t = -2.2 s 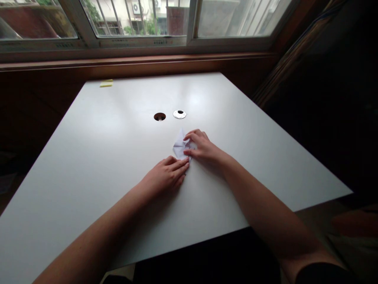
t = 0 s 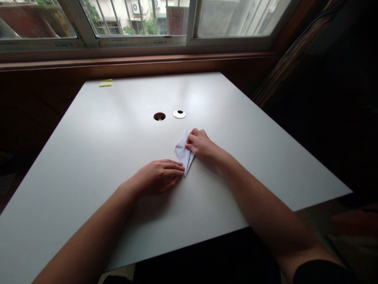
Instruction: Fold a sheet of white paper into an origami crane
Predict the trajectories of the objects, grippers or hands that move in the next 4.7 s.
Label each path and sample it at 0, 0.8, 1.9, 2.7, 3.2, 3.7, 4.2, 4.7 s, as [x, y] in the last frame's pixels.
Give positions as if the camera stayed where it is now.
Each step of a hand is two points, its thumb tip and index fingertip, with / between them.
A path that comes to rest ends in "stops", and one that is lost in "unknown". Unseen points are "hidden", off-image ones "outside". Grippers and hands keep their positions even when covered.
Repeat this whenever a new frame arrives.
folded white paper: [184, 151] [183, 149] [184, 148] [181, 148] [182, 149] [183, 149] [179, 145] [180, 144]
left hand: [176, 179]/[188, 177] [179, 175]/[190, 167] [179, 175]/[190, 165] [179, 175]/[189, 167] [179, 180]/[189, 177] [179, 186]/[189, 182] [178, 180]/[190, 170] [178, 181]/[191, 170]
right hand: [185, 146]/[187, 146] [190, 141]/[189, 138] [189, 139]/[190, 138] [184, 148]/[191, 143] [187, 142]/[191, 141] [188, 140]/[192, 139] [189, 136]/[191, 139] [184, 141]/[184, 137]

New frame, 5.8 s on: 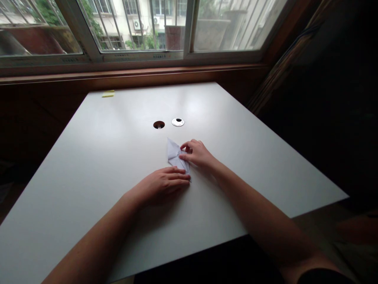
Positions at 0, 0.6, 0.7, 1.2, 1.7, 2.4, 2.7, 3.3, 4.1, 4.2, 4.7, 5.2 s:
folded white paper: [178, 158] [177, 156] [177, 157] [174, 159] [167, 163] [155, 153] [156, 153] [158, 150] [152, 150] [151, 150] [156, 151] [152, 150]
left hand: [181, 189]/[193, 186] [180, 185]/[192, 179] [179, 185]/[192, 179] [166, 159]/[160, 147] [170, 160]/[155, 144] [157, 152]/[140, 142] [162, 154]/[141, 139] [161, 152]/[155, 144] [160, 152]/[158, 151] [159, 152]/[158, 151] [163, 156]/[162, 155] [159, 152]/[159, 152]
right hand: [180, 156]/[181, 150] [181, 154]/[181, 152] [181, 155]/[182, 155] [178, 159]/[180, 160] [172, 162]/[175, 164] [167, 165]/[169, 166] [167, 166]/[174, 171] [169, 162]/[171, 166] stops

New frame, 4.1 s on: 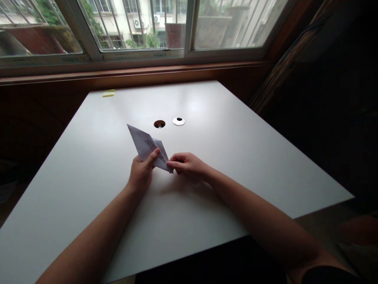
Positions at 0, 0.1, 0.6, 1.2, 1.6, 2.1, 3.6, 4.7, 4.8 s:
left hand: [159, 151]/[157, 150] [158, 151]/[157, 151] [162, 155]/[162, 155] [158, 151]/[158, 152] [156, 150]/[156, 150] [158, 150]/[157, 150] [165, 155]/[165, 153] [166, 156]/[165, 155] [166, 156]/[165, 156]
right hand: [168, 165]/[170, 169] [167, 165]/[171, 170] [167, 161]/[172, 167] [167, 162]/[170, 169] [170, 161]/[170, 168] [171, 159]/[170, 158] [170, 157]/[172, 156] stops

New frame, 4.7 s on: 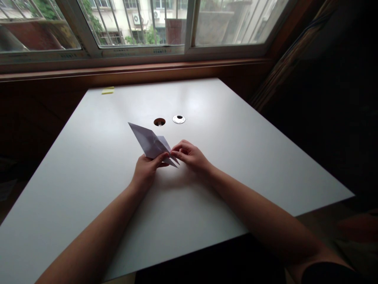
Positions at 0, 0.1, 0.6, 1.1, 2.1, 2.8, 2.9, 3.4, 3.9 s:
folded white paper: [154, 145] [154, 145] [154, 145] [154, 146] [148, 145] [145, 145] [147, 144] [149, 145] [144, 145]
left hand: [167, 154]/[166, 153] [167, 155]/[166, 154] [168, 155]/[167, 155] [168, 155]/[167, 153] [162, 151]/[161, 150] [160, 149]/[159, 147] [161, 150]/[161, 148] [164, 153]/[163, 152] [160, 150]/[157, 148]

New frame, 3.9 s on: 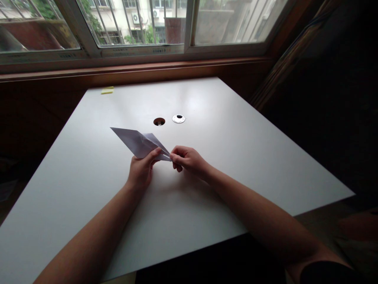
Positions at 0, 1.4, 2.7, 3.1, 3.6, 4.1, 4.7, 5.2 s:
folded white paper: [143, 144] [142, 144] [148, 147] [157, 150] [164, 151] [164, 153] [164, 154] [164, 151]
left hand: [159, 150]/[157, 147] [166, 154]/[163, 154] [149, 145]/[145, 141] [162, 150]/[153, 144] [158, 152]/[158, 146] [164, 157]/[165, 153] [165, 159]/[167, 156] [163, 157]/[164, 154]
right hand: [170, 156]/[173, 161] [169, 157]/[169, 161] [176, 157]/[176, 159] [171, 155]/[171, 157] [176, 154]/[175, 155] [172, 156]/[172, 156] [173, 157]/[170, 157] [179, 151]/[174, 152]

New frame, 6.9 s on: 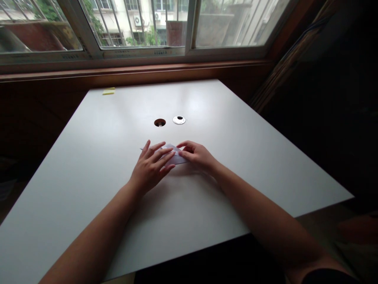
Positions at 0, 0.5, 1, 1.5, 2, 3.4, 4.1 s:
left hand: [171, 166]/[177, 154] [172, 169]/[174, 156] [170, 167]/[171, 157] [169, 167]/[173, 159] [169, 166]/[172, 160] [169, 165]/[172, 162] [166, 164]/[168, 163]
right hand: [180, 153]/[177, 149] [184, 153]/[181, 153] [184, 159]/[184, 158] [188, 157]/[187, 157] [190, 156]/[187, 157] [179, 163]/[178, 163] [181, 162]/[180, 163]

